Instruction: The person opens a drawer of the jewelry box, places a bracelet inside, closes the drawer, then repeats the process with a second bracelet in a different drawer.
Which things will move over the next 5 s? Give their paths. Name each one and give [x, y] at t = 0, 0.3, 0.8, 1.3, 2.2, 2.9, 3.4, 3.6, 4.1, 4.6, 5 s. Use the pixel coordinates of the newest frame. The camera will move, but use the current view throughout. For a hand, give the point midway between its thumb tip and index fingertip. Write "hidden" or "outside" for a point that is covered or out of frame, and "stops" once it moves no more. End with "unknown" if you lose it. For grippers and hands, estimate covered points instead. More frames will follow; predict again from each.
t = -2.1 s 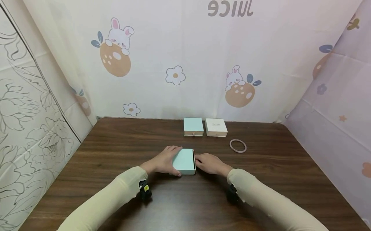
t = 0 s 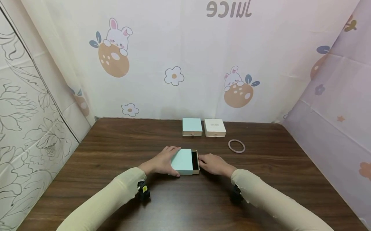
right hand: [206, 164] [208, 165] [209, 164] [210, 165] [211, 165] [214, 166] [215, 166] [216, 166] [218, 166] [221, 165] [228, 157]

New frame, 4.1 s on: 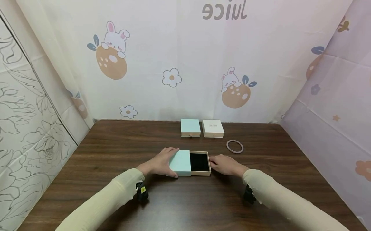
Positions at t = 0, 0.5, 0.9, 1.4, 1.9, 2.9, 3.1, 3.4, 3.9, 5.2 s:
pale pink bangle bracelet: [235, 146] [235, 146] [235, 146] [235, 146] [235, 147] [236, 148] [235, 148] [230, 149] [225, 150] [214, 156]
right hand: [216, 166] [219, 165] [226, 158] [238, 147] [248, 146] [249, 150] [248, 150] [244, 149] [238, 150] [227, 155]

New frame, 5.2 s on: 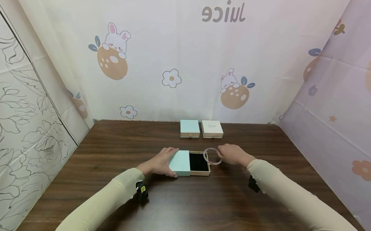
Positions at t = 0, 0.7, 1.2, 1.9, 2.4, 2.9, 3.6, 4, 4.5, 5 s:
pale pink bangle bracelet: [213, 156] [203, 159] [199, 160] [199, 161] [198, 161] stops
right hand: [226, 155] [217, 156] [213, 157] [212, 157] [211, 157] [211, 157] [210, 157] [216, 154] [219, 164] [215, 165]

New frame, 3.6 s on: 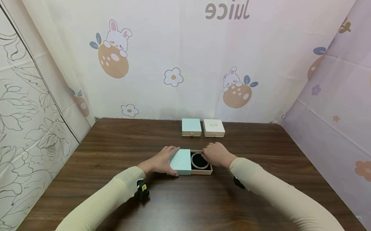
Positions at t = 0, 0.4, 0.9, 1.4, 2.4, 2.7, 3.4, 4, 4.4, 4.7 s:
right hand: [212, 156] [218, 154] [222, 163] [217, 165] [215, 165] [214, 165] [213, 165] [211, 165] [209, 165] [208, 165]

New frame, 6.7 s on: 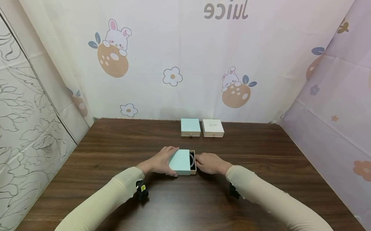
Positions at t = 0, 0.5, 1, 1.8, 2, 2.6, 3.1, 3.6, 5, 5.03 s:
left hand: [184, 161] [184, 161] [184, 161] [184, 162] [184, 162] [184, 162] [184, 162] [184, 162] [175, 174] [174, 174]
right hand: [202, 164] [202, 164] [201, 165] [198, 165] [197, 164] [195, 164] [195, 163] [197, 165] [193, 156] [193, 156]

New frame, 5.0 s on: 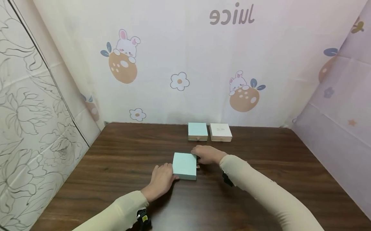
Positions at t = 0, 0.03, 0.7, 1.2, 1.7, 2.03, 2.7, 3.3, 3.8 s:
mint green jewelry box with sliding drawer: [185, 165] [185, 165] [186, 163] [188, 159] [185, 153] [180, 148] [173, 134] [173, 129] [174, 130]
left hand: [181, 177] [181, 177] [179, 171] [181, 161] [179, 152] [174, 145] [168, 133] [169, 125] [171, 126]
right hand: [200, 160] [200, 160] [203, 163] [206, 164] [201, 162] [196, 157] [187, 144] [184, 138] [187, 137]

